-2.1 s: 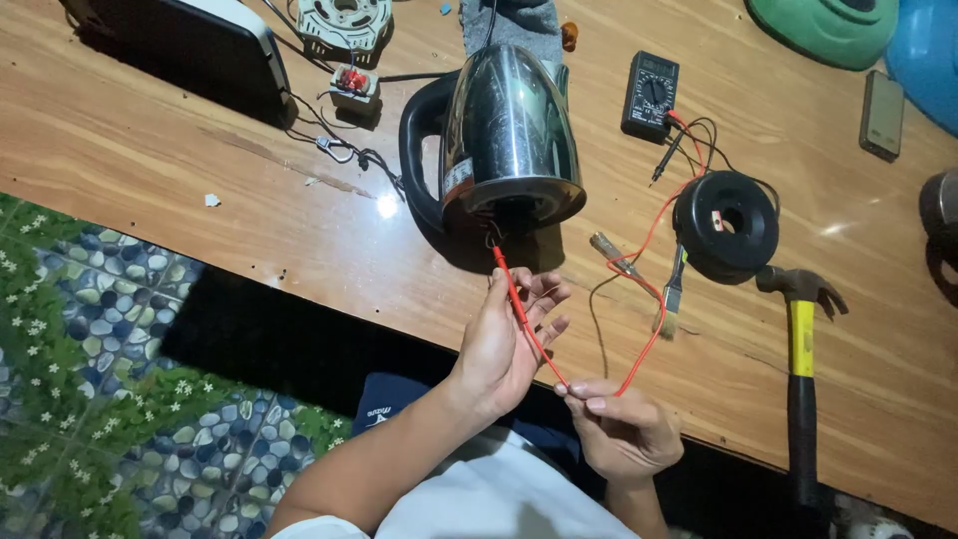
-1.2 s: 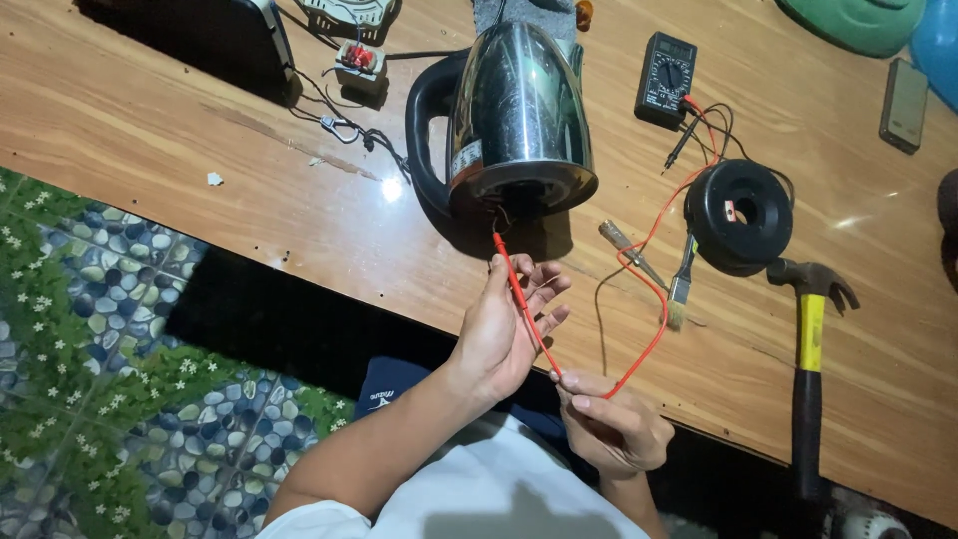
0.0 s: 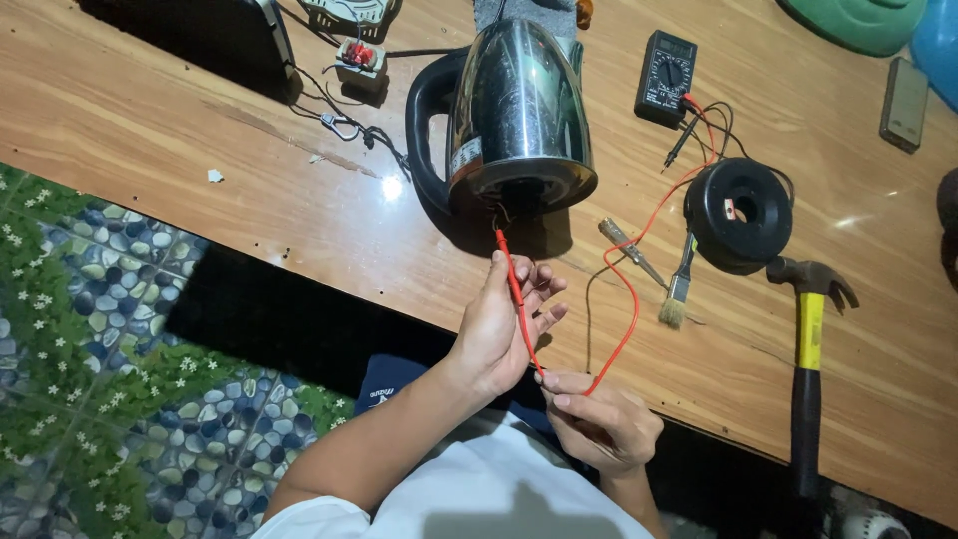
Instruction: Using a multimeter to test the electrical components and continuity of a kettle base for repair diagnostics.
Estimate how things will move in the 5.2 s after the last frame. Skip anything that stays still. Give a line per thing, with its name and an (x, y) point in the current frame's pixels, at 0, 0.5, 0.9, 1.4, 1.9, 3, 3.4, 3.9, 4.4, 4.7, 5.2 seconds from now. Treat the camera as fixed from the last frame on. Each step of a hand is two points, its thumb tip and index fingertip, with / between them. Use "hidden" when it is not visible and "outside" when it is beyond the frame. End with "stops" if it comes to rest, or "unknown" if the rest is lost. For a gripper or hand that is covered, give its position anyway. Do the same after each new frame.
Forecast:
red multimeter probe with lead: (510, 268) (506, 268) (506, 270) (503, 268) (525, 277) (542, 331) (540, 345) (509, 322) (508, 335) (511, 339) (507, 327)
left hand: (493, 250)/(520, 277) (489, 250)/(517, 275) (489, 252)/(517, 277) (487, 251)/(515, 277) (509, 264)/(538, 292) (541, 343)/(536, 326) (538, 347)/(526, 350) (503, 323)/(496, 335) (507, 332)/(511, 331) (513, 339)/(508, 340) (507, 325)/(504, 322)
right hand: (540, 393)/(564, 397) (547, 388)/(572, 394) (565, 381)/(586, 389) (561, 379)/(584, 387) (540, 329)/(555, 326) (554, 338)/(556, 331) (548, 359)/(545, 342) (581, 319)/(588, 279) (544, 353)/(522, 338) (541, 357)/(513, 339) (626, 197)/(637, 162)

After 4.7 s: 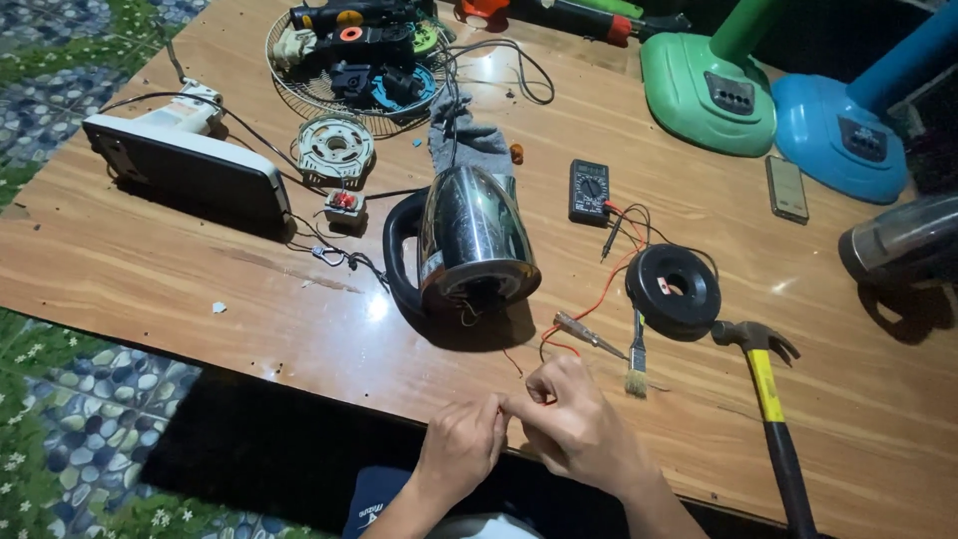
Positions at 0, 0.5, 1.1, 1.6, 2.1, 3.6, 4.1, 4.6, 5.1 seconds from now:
red multimeter probe with lead: (501, 407) (497, 399) (455, 388) (454, 390) (449, 395) (432, 377) (427, 369) (434, 363) (446, 347)
black multimeter probe with lead: (611, 238) (611, 238) (611, 238) (605, 227) (615, 209) (499, 347) stops
left hand: (504, 410)/(499, 412) (497, 397)/(493, 395) (449, 376)/(452, 368) (442, 376)/(450, 371) (435, 382)/(444, 375) (406, 372)/(428, 372) (394, 363)/(418, 367) (409, 339)/(428, 350) (418, 324)/(439, 336)
right hand: (527, 417)/(501, 403) (576, 277)/(579, 250) (630, 239)/(631, 221) (652, 209)/(645, 201) (676, 200)/(677, 196) (572, 332)/(556, 320) (570, 348)/(566, 340) (567, 351)/(562, 342) (560, 352)/(552, 344)

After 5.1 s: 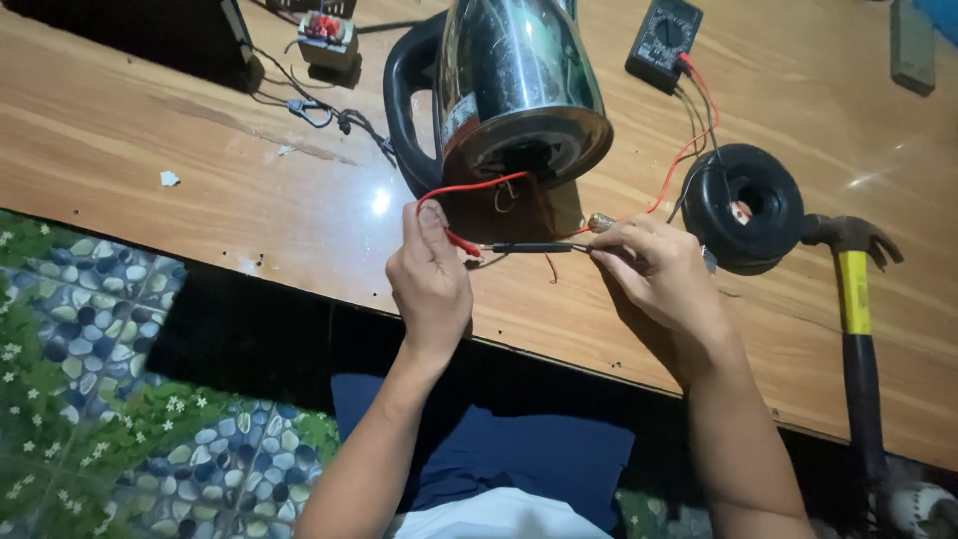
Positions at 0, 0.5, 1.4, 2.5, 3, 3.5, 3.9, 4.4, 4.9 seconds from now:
red multimeter probe with lead: (461, 243) (469, 237) (465, 219) (477, 236) (475, 235) (477, 240) stops
black multimeter probe with lead: (531, 247) (523, 245) (538, 251) (515, 275) (512, 273) (515, 277) stops
left hand: (425, 209)/(451, 227) (431, 186)/(459, 214) (433, 202)/(465, 200) (437, 213)/(468, 215) (435, 212)/(466, 214) (429, 215)/(466, 228) stops
right hand: (598, 254)/(590, 245) (567, 257)/(561, 252) (591, 256)/(582, 246) (599, 289)/(659, 193) (630, 270)/(621, 250) (625, 270)/(615, 268) (623, 265)/(616, 263) (620, 258)/(612, 255) (618, 267)/(609, 267)

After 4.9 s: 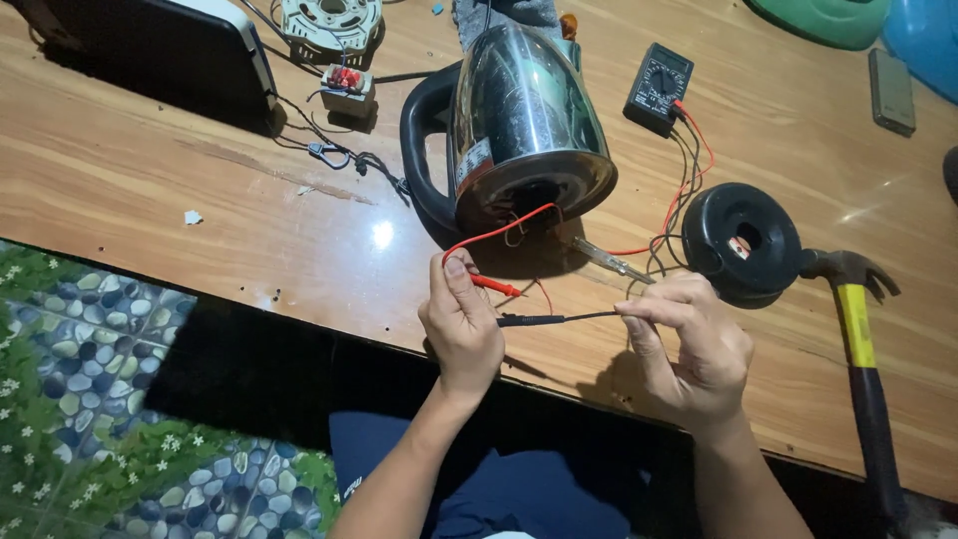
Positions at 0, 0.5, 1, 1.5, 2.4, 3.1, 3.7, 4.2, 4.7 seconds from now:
red multimeter probe with lead: (494, 284) (495, 285) (499, 284) (500, 287) (503, 289) (472, 270) (490, 238) (495, 210) (453, 96)
black multimeter probe with lead: (531, 319) (534, 320) (536, 318) (540, 323) (538, 332) (579, 242) (581, 176) (674, 125) (600, 67)
stainless steel kettle with black handle: (522, 133) (522, 133) (522, 133) (522, 133) (522, 133) (522, 133) (515, 95) (520, 75) (498, 62)
left hand: (452, 259)/(484, 271) (453, 259)/(485, 274) (455, 259)/(487, 271) (462, 263)/(489, 274) (473, 271)/(493, 268) (474, 266)/(489, 250) (499, 240)/(503, 216) (502, 208)/(510, 188) (439, 90)/(448, 71)
right hand: (627, 302)/(618, 303) (610, 314)/(603, 312) (608, 325)/(608, 315) (592, 334)/(593, 290) (551, 346)/(540, 323) (601, 263)/(598, 250) (595, 190)/(589, 180) (719, 132)/(704, 139) (635, 65)/(615, 79)

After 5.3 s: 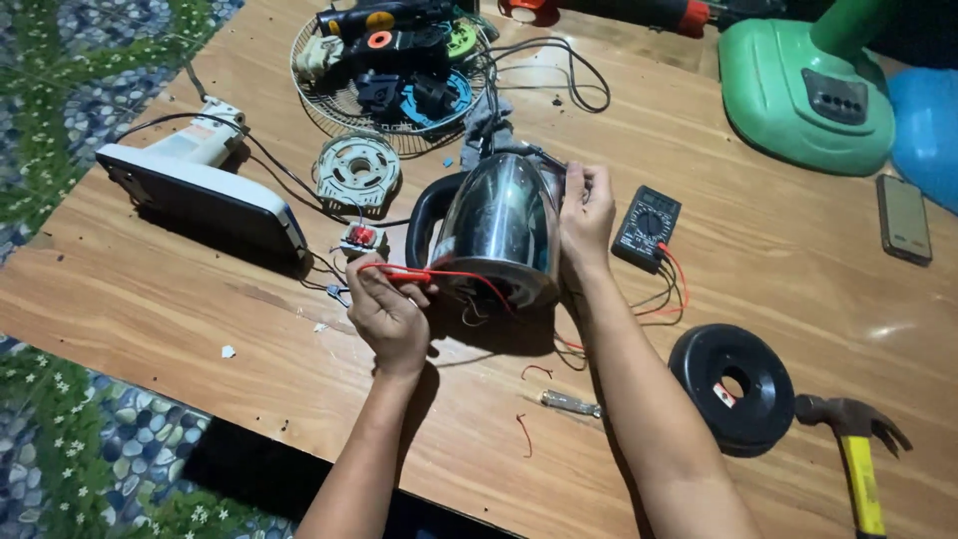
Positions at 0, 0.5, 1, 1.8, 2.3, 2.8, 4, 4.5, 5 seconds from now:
red multimeter probe with lead: (407, 275) (415, 281) (359, 215) (387, 159) (421, 124) (390, 156) (432, 204) (435, 215) (436, 217)
black multimeter probe with lead: (551, 163) hidden hidden hidden hidden (573, 219) (546, 220) (541, 221) (562, 211)
stainless steel kettle with black handle: (494, 232) (498, 264) (476, 258) (506, 256) (509, 235) (485, 258) stops
left hand: (365, 271)/(396, 260) (371, 282)/(405, 273) (310, 217)/(336, 195) (317, 149)/(362, 136) (371, 92)/(403, 92) (323, 141)/(365, 127) (384, 175)/(418, 156) (389, 179)/(426, 168) (393, 183)/(428, 172)
right hand: (576, 164)/(571, 173) (557, 191)/(563, 197) (523, 209)/(527, 212) (543, 236)/(542, 231) (544, 244)/(540, 233) (593, 213)/(591, 214) (600, 194)/(565, 210) (587, 199)/(556, 213) (643, 191)/(603, 201)

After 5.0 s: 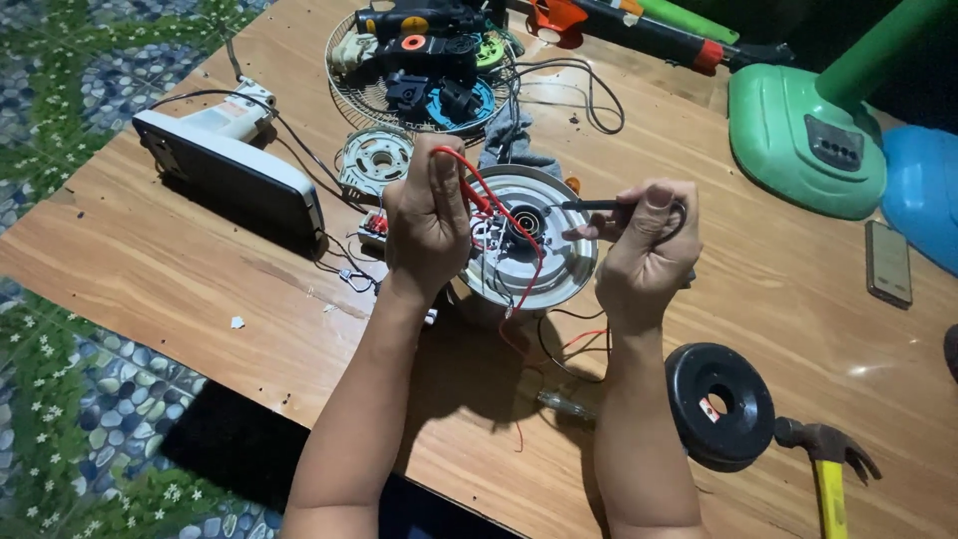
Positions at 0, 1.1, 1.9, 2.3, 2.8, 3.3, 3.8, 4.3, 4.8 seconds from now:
red multimeter probe with lead: (474, 198) (473, 198) (491, 208) (497, 204) (486, 201) (489, 203) (488, 206) (484, 208) (477, 208)
black multimeter probe with lead: (590, 205) (570, 217) (567, 218) (565, 216) (556, 212) (567, 211) (566, 207) (562, 207) (556, 211)
left hand: (441, 160)/(470, 156) (420, 184)/(459, 177) (472, 182)/(497, 176) (477, 182)/(500, 177) (453, 175)/(485, 177) (452, 181)/(481, 192) (450, 190)/(480, 194) (452, 187)/(470, 187) (439, 184)/(461, 187)
right hand: (669, 192)/(629, 200) (634, 196)/(591, 208) (632, 201)/(589, 211) (620, 196)/(582, 210) (607, 189)/(568, 206) (621, 183)/(576, 200) (614, 182)/(566, 199) (599, 183)/(574, 201) (586, 188)/(564, 203)

